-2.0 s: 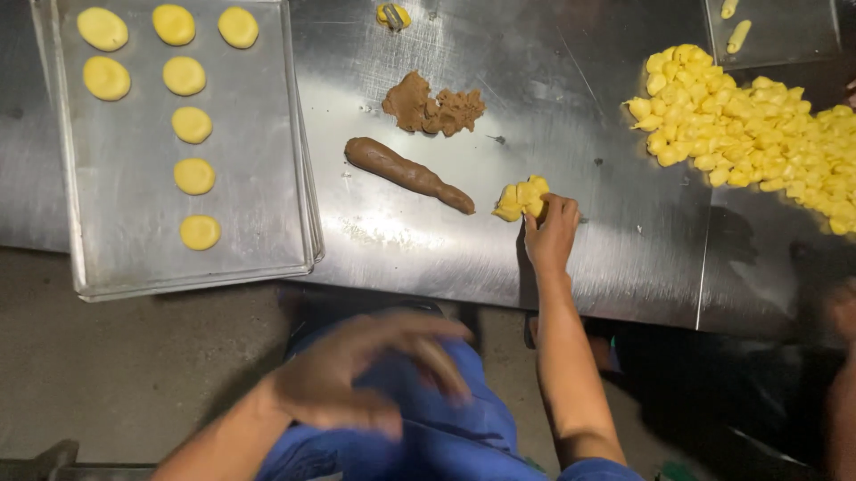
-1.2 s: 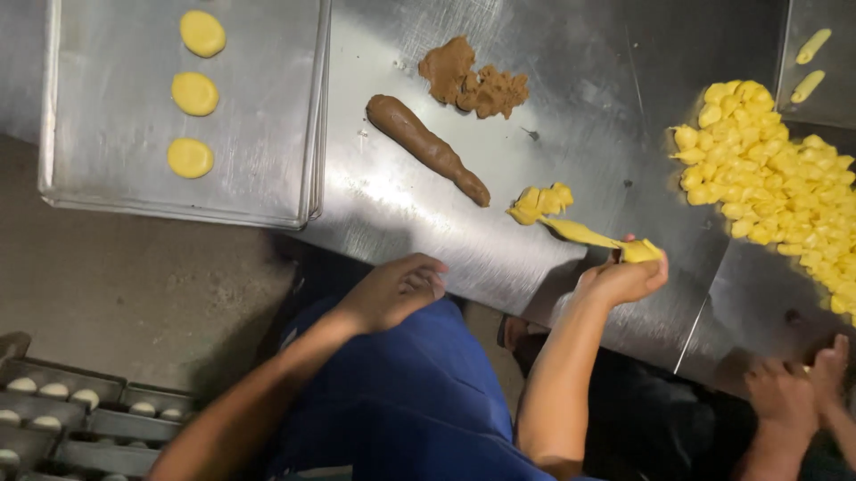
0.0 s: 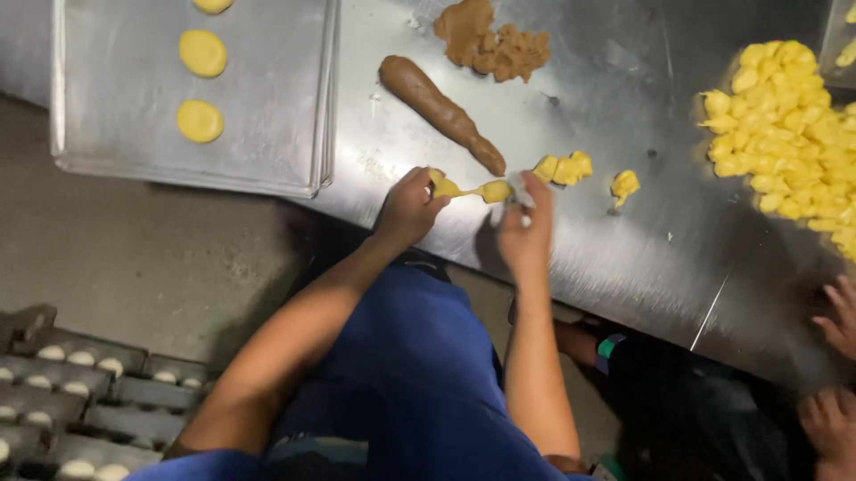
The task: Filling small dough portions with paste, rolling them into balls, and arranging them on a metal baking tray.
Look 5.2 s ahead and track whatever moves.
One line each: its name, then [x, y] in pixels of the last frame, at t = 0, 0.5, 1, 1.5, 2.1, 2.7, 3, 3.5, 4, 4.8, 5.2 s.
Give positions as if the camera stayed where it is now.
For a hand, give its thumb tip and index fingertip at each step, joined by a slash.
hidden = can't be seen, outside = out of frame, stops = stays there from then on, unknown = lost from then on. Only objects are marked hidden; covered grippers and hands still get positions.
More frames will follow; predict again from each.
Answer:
yellow dough portion: [444, 186] [331, 139] [403, 185] [421, 189] [369, 186] [270, 179] [284, 189] [357, 187] [425, 186] [453, 191] [413, 180]
yellow dough portion: [495, 191] [607, 209] [579, 200] stops
left hand: [444, 204]/[442, 181] [338, 143]/[323, 119] [395, 187]/[396, 159] [414, 202]/[413, 177] [349, 196]/[356, 186] [255, 175]/[290, 154] [268, 189]/[303, 169] [354, 182]/[362, 182] [431, 191]/[431, 186] [453, 197]/[442, 196] [419, 175]/[420, 176]
right hand: [517, 212]/[538, 178] [599, 203]/[606, 203] [445, 210]/[442, 191] [427, 206]/[440, 182] [372, 185]/[376, 172] [268, 188]/[277, 166] [290, 194]/[300, 174] [408, 201]/[422, 175] [486, 165]/[495, 166] [485, 159]/[496, 143] [501, 173]/[507, 167]

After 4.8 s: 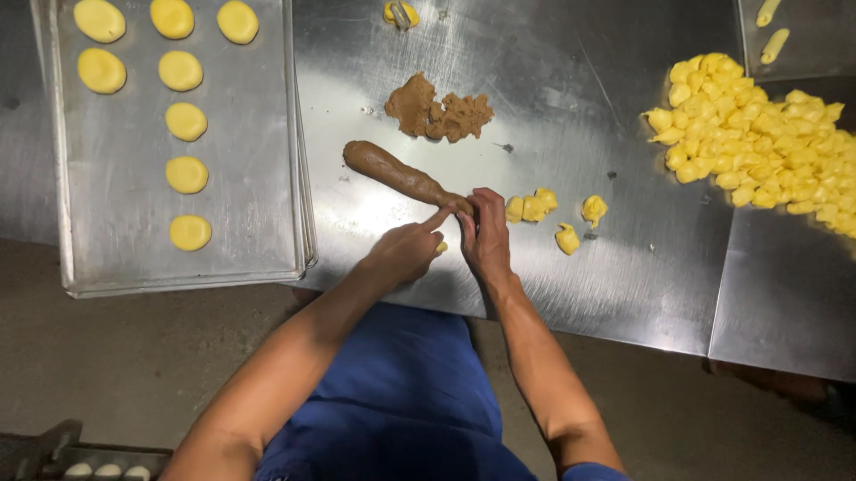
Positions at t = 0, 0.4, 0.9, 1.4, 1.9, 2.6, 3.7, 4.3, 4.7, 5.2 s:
yellow dough portion: [440, 246] [400, 242] [339, 232] [304, 229] [346, 242] [393, 239] [399, 244] [395, 240] [387, 242] [373, 245]
small brown paste piece: hidden [496, 227] [357, 233] [315, 236] [346, 238] [390, 241] hidden hidden hidden hidden
left hand: [440, 251]/[431, 251] [405, 237]/[407, 237] [339, 225]/[363, 228] [319, 235]/[337, 216] [336, 242]/[361, 214] [379, 245]/[386, 214] [392, 241]/[397, 230] [374, 244]/[380, 232] [382, 249]/[380, 232] [328, 283]/[339, 271]
right hand: [464, 213]/[471, 198] [482, 223]/[487, 217] [352, 247]/[370, 221] [306, 250]/[305, 218] [361, 250]/[371, 217] [396, 249]/[401, 231] [403, 242]/[409, 238] [412, 201]/[422, 173] [399, 193]/[413, 163] [382, 232]/[372, 224]

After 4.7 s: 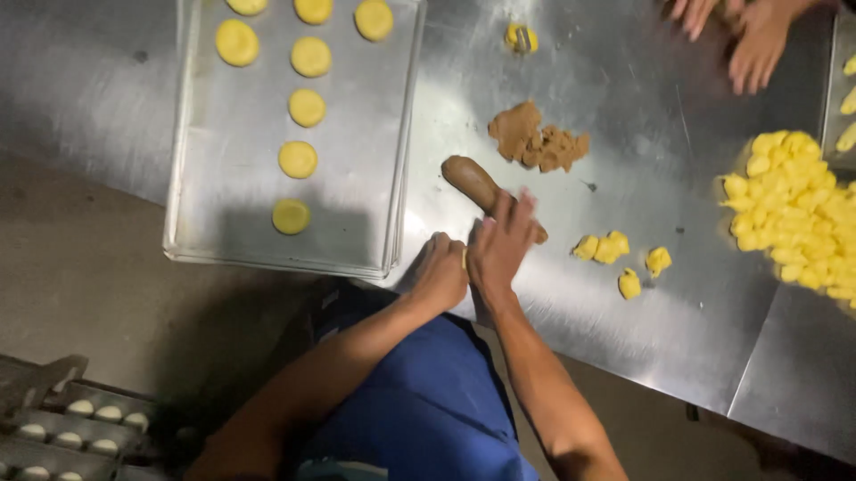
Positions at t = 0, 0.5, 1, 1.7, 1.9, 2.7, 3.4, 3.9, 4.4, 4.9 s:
yellow dough portion: [464, 258] [455, 260] [354, 68] [364, 76] stops
yellow dough portion: [629, 283] [629, 283] [629, 283] [629, 283] [629, 283] [636, 329] [527, 330] [471, 319] [442, 320] [452, 310]
left hand: [460, 264]/[460, 248] [426, 294]/[438, 285] [177, 392]/[186, 380] [185, 379]/[196, 366] [199, 377]/[211, 363] [591, 355]/[589, 333] [524, 346]/[534, 317] [464, 318]/[469, 297] [442, 336]/[457, 327] [456, 315]/[460, 297]
right hand: [494, 217]/[510, 191] [472, 251]/[460, 241] [339, 54]/[350, 49] [365, 87]/[377, 53] [531, 218]/[538, 200] [624, 314]/[644, 329] [527, 341]/[529, 320] [466, 325]/[473, 313] [448, 317]/[449, 309] [535, 296]/[548, 276]

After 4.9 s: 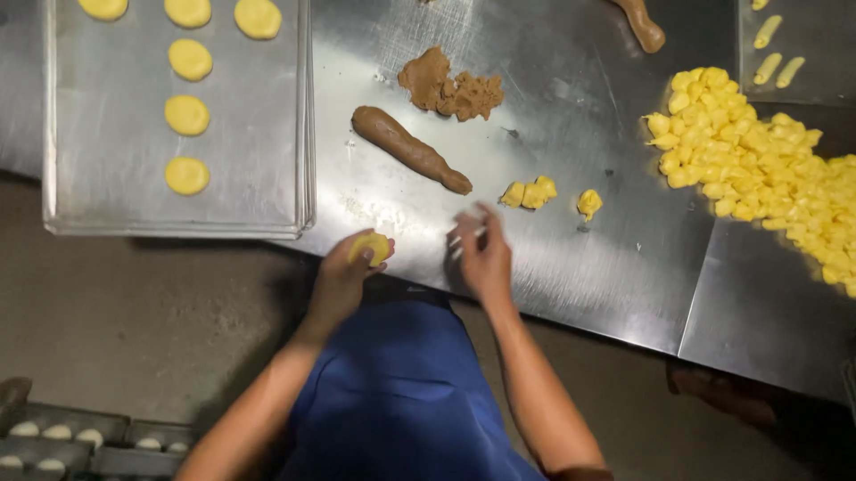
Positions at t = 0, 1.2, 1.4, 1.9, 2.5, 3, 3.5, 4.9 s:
yellow dough portion: [370, 249] [379, 244] [363, 230] [323, 218] [351, 233] [406, 248] [442, 248] [424, 228]
small brown paste piece: hidden [466, 202] [393, 229] [332, 218] [373, 235] [405, 249] [441, 247] hidden
left hand: [371, 250]/[381, 235] [384, 239]/[391, 227] [373, 221]/[386, 213] [330, 225]/[346, 200] [348, 228]/[371, 198] [403, 249]/[409, 198] [435, 253]/[439, 229] [403, 240]/[410, 218]
right hand: [459, 226]/[473, 205] [464, 215]/[470, 191] [393, 242]/[401, 212] [323, 240]/[321, 205] [368, 235]/[373, 212] [413, 256]/[419, 235] [444, 256]/[450, 241] [443, 190]/[449, 162]

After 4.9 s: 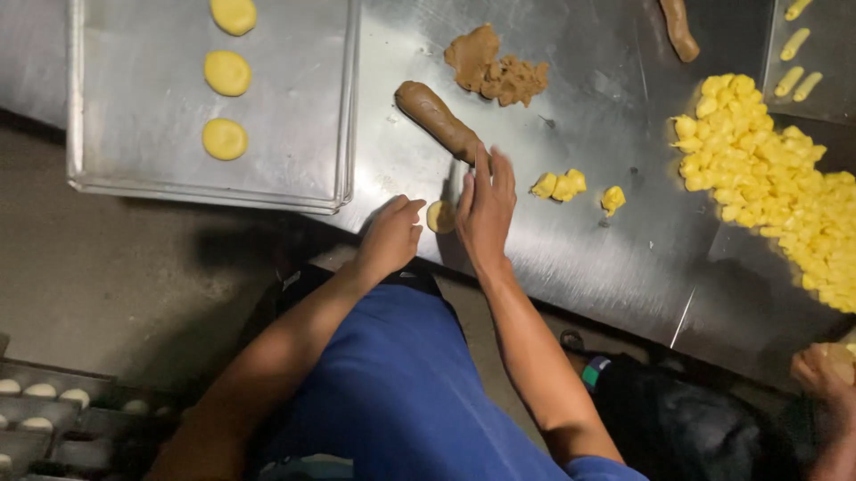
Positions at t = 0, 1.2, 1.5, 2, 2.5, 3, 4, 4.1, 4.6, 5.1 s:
yellow dough portion: [441, 216] [431, 221] [342, 188] outside outside outside stops
yellow dough portion: [613, 199] [613, 199] [613, 199] [613, 199] [613, 199] [613, 199] [432, 255] [417, 258] [399, 260] [340, 241]
left hand: [418, 227]/[428, 204] [431, 222]/[417, 189] [320, 174]/[322, 164] outside [154, 30]/outside [245, 90]/[224, 49] [437, 254]/[432, 247] [418, 259]/[411, 248] [381, 264]/[402, 257] [332, 240]/[355, 236]
right hand: [467, 180]/[477, 151] [434, 215]/[433, 195] [348, 189]/[348, 165] [359, 182]/[353, 175] [445, 240]/[441, 232] [614, 229]/[632, 215] [436, 273]/[442, 248] [413, 277]/[420, 250] [389, 258]/[391, 244] [498, 177]/[517, 151]

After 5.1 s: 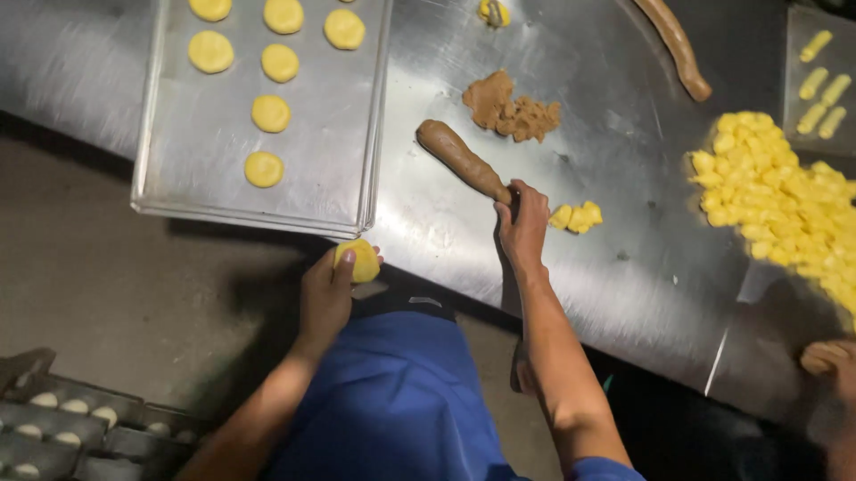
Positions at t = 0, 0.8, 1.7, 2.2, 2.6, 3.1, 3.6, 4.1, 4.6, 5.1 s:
yellow dough portion: [357, 261] [379, 246] [393, 252] [436, 257] [436, 249] [444, 236] [432, 247] [436, 242] [403, 155] [349, 92]
small brown paste piece: hidden [469, 222] [436, 237] [414, 247] hidden hidden hidden hidden hidden hidden
left hand: [349, 255]/[369, 254] [379, 251]/[385, 230] [367, 247]/[383, 225] [406, 259]/[411, 232] [427, 243]/[431, 236] [432, 227]/[433, 229] [416, 234]/[422, 228] [427, 249]/[420, 228] [335, 245]/[341, 231] [200, 386]/[206, 384]
right hand: [500, 207]/[516, 185] [473, 230]/[478, 217] [378, 255]/[388, 234] [428, 248]/[431, 240] [434, 244]/[436, 229] [444, 237]/[449, 232] [455, 220]/[451, 205] [453, 200]/[461, 177] [383, 141]/[389, 127] [321, 78]/[342, 62]

